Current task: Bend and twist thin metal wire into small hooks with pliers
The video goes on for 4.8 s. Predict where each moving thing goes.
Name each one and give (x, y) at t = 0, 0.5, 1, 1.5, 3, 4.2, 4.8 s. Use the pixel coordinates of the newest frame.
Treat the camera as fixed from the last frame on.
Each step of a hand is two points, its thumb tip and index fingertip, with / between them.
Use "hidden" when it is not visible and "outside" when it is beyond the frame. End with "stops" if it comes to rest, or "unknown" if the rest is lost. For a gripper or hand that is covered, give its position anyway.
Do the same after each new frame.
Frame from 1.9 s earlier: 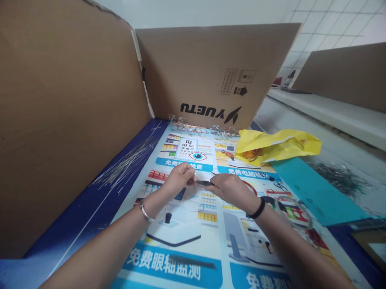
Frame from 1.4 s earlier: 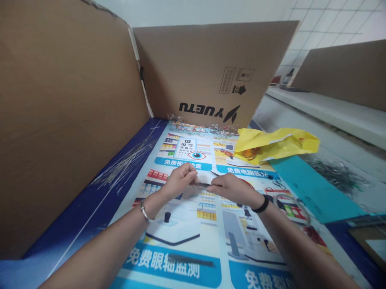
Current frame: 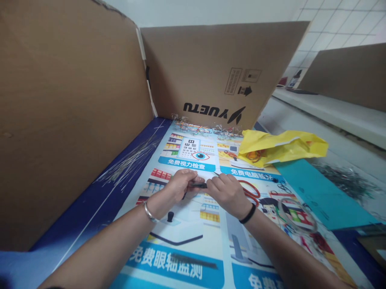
dark metal pliers: (204, 185) (205, 186) (206, 189) (206, 189) (209, 179) (211, 179) (213, 176)
left hand: (203, 174)/(197, 178) (202, 174)/(197, 179) (202, 173)/(199, 176) (203, 177)/(202, 180) (186, 177)/(189, 179) (182, 177)/(187, 179) (193, 176)/(194, 179)
right hand: (209, 185)/(211, 187) (206, 187)/(211, 189) (203, 192)/(211, 196) (204, 192)/(217, 201) (207, 180)/(214, 188) (207, 180)/(214, 187) (209, 177)/(217, 186)

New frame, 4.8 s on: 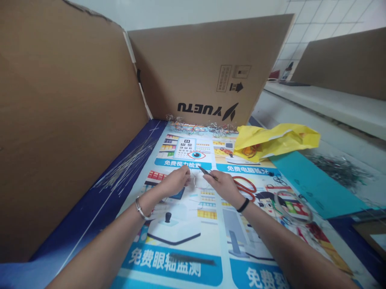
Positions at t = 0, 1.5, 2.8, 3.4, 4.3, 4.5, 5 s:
right hand: (205, 175)/(213, 184) (207, 173)/(215, 182) (205, 177)/(211, 186) (205, 179)/(209, 183) (206, 177)/(212, 184) (206, 177)/(212, 184) (203, 181)/(207, 179)

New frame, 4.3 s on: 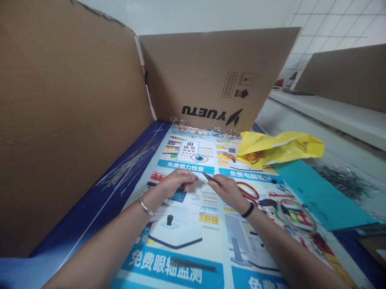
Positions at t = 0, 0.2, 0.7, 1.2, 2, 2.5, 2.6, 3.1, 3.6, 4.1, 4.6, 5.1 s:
thin metal wire: (199, 179) (199, 179) (195, 176) (194, 172) (191, 169) (191, 168) (194, 169) (199, 175) (198, 180) stops
left hand: (196, 179)/(196, 182) (196, 180)/(195, 183) (193, 173)/(192, 176) (192, 172)/(190, 176) (188, 166)/(189, 170) (189, 166)/(189, 171) (193, 169)/(191, 174) (198, 177)/(196, 180) (199, 180)/(196, 184) stops
right hand: (209, 181)/(215, 189) (209, 181)/(214, 188) (206, 184)/(210, 183) (212, 178)/(211, 179) (207, 183)/(203, 180) (208, 183)/(204, 179) (209, 182)/(207, 181) (210, 183)/(211, 178) stops

